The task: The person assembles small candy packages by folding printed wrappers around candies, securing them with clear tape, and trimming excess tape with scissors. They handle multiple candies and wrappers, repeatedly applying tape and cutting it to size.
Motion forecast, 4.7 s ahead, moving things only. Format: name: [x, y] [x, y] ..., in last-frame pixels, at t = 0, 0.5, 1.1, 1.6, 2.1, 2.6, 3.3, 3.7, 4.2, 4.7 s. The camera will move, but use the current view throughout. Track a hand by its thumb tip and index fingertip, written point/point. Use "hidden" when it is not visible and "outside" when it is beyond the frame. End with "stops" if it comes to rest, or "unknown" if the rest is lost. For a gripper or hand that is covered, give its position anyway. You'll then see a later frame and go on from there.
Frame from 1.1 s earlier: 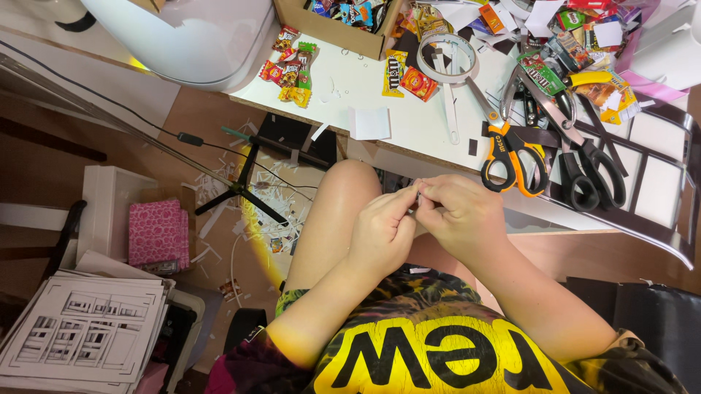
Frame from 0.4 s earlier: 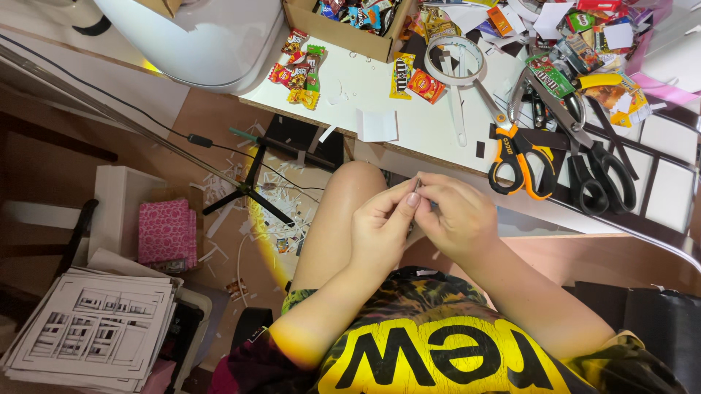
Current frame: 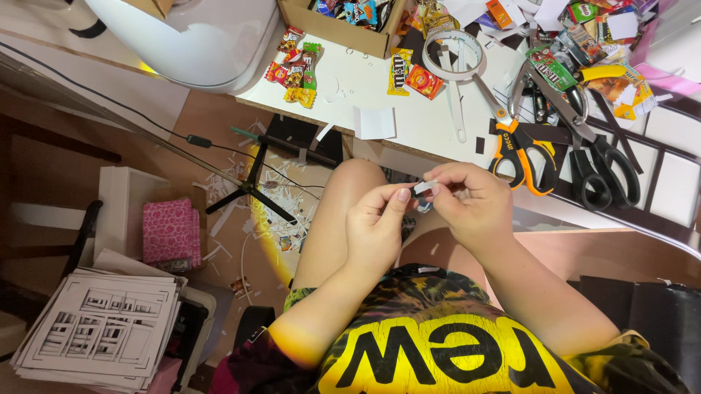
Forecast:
tiny dark and white candy wrapper: [421, 190] [422, 191] [385, 170] [354, 156] [344, 141] [356, 159] [357, 167] [389, 182] stops
left hand: [406, 189]/[413, 183] [410, 191]/[416, 185] [378, 177]/[386, 170] [341, 156]/[352, 151] [335, 140]/[343, 135] [342, 155]/[354, 155] [352, 165]/[358, 163] [379, 176]/[387, 177] [383, 180]/[392, 181] [381, 181]/[389, 181]
right hand: [434, 183]/[437, 186] [433, 188]/[426, 183] [392, 175]/[389, 166] [364, 150]/[355, 150] [348, 135]/[346, 133] [372, 151]/[362, 154] [365, 161]/[363, 161] [399, 175]/[394, 183] [403, 179]/[395, 182] [401, 180]/[394, 184]

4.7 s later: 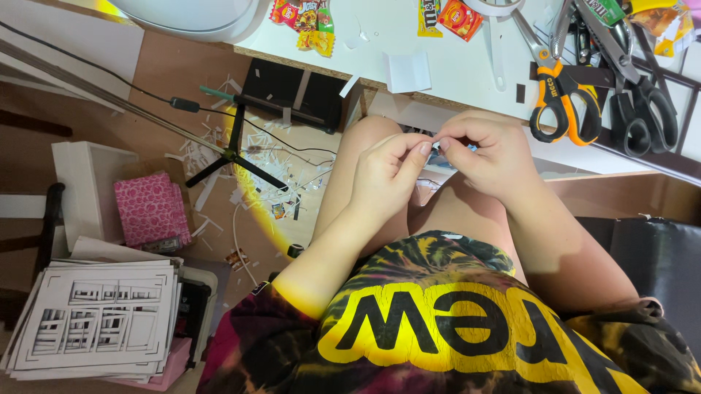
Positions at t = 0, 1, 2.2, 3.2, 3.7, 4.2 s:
tiny dark and white candy wrapper: [435, 144] [433, 143] [431, 140] [433, 147] [422, 133] [428, 132]
left hand: [426, 141]/[434, 140] [424, 140]/[432, 139] [426, 140]/[432, 137] [428, 143]/[433, 139] [413, 137]/[419, 132] [421, 136]/[425, 133]
right hand: [444, 139]/[437, 143] [442, 134]/[434, 138] [437, 141]/[435, 137] [437, 144]/[436, 144] [421, 137]/[426, 132] [426, 136]/[429, 131]

